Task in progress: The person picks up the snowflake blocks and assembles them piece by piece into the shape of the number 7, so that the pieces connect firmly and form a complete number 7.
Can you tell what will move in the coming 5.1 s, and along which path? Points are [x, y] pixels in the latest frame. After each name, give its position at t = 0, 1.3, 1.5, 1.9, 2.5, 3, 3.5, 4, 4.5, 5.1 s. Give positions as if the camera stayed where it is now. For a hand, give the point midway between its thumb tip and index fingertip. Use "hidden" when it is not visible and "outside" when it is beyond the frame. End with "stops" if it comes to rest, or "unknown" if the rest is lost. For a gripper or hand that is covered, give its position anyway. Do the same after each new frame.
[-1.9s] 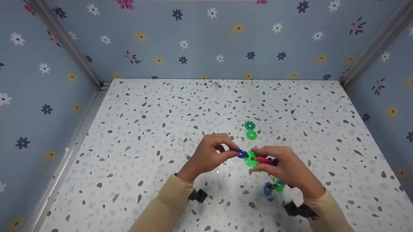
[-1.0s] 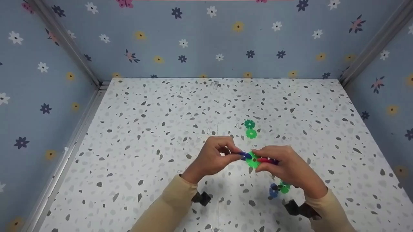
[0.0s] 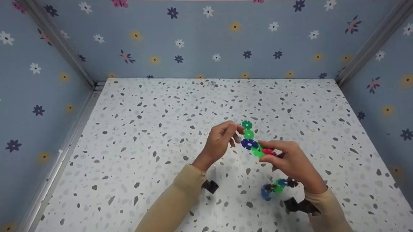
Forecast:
multicolored snowflake block chain: [277, 157] [285, 157] [284, 158] [281, 161] [276, 164] [273, 161] [281, 153] [291, 154] [289, 156] [280, 141]
dark blue snowflake block: [249, 144] [258, 140] [259, 140] [262, 137] [264, 140] [260, 146] [259, 151] [258, 158] [257, 158] [252, 151]
light green snowflake block: [248, 134] [249, 134] [248, 135] [247, 131] [246, 130] [247, 138] [245, 147] [248, 155] [247, 153] [243, 152]
left hand: [237, 126] [241, 133] [239, 134] [239, 126] [240, 124] [244, 132] [240, 144] [243, 153] [244, 151] [238, 150]
right hand: [254, 148] [260, 146] [261, 145] [262, 143] [260, 141] [259, 144] [255, 151] [256, 156] [254, 156] [263, 147]

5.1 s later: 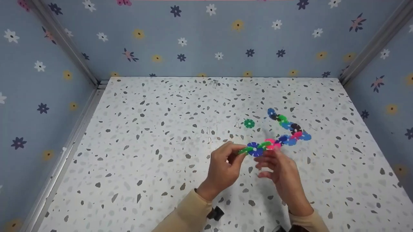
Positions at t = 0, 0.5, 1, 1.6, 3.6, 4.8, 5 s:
multicolored snowflake block chain: [283, 139] [289, 146] [296, 143] [304, 140] [303, 132] [298, 132] [296, 132]
dark blue snowflake block: [255, 150] [265, 161] [273, 163] [283, 160] [282, 154] [276, 155] [275, 155]
light green snowflake block: [246, 150] [258, 165] [268, 167] [274, 166] [275, 159] [270, 161] [269, 161]
dark green snowflake block: [249, 123] [249, 123] [249, 123] [249, 123] [254, 148] [260, 169] [259, 169]
left hand: [241, 148] [253, 164] [261, 165] [242, 125] [248, 145] [254, 166] [253, 166]
right hand: [265, 146] [282, 134] [291, 136] [298, 133] [296, 125] [288, 126] [287, 127]

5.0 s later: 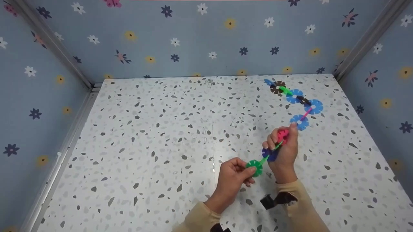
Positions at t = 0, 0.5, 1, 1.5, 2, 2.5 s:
multicolored snowflake block chain: [290, 130] [287, 128] [283, 128] [273, 127] [247, 136] [242, 143]
dark blue snowflake block: [270, 153] [268, 153] [266, 155] [261, 156] [249, 162] [243, 165]
light green snowflake block: [264, 160] [262, 159] [262, 162] [259, 163] [249, 171] [244, 174]
dark green snowflake block: [254, 168] [254, 167] [255, 171] [254, 174] [249, 181] [244, 183]
left hand: [248, 165] [247, 164] [247, 168] [247, 170] [243, 180] [238, 181]
right hand: [281, 125] [279, 125] [275, 125] [264, 123] [239, 132] [236, 140]

